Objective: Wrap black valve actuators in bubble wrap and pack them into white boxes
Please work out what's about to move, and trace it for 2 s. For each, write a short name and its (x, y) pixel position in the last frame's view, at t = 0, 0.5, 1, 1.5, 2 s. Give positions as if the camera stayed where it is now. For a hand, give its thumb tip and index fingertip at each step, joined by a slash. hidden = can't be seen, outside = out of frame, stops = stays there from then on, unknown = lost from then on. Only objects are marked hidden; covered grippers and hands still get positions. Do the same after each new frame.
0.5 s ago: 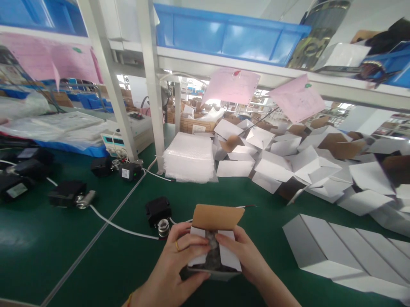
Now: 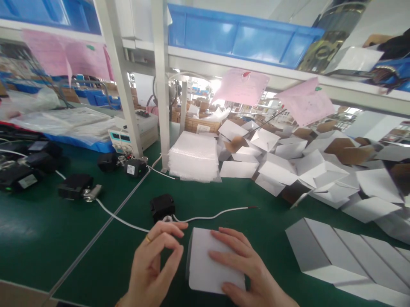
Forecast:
white cardboard box: (215, 260) (215, 261) (213, 260) (216, 269) (240, 252)
left hand: (184, 249)/(187, 254) (207, 284)/(221, 257) (201, 279)/(218, 268) (203, 284)/(211, 253) (178, 252)/(191, 243)
right hand: (224, 288)/(212, 256) (218, 281)/(202, 260) (213, 283)/(205, 256) (222, 286)/(218, 254) (250, 266)/(252, 247)

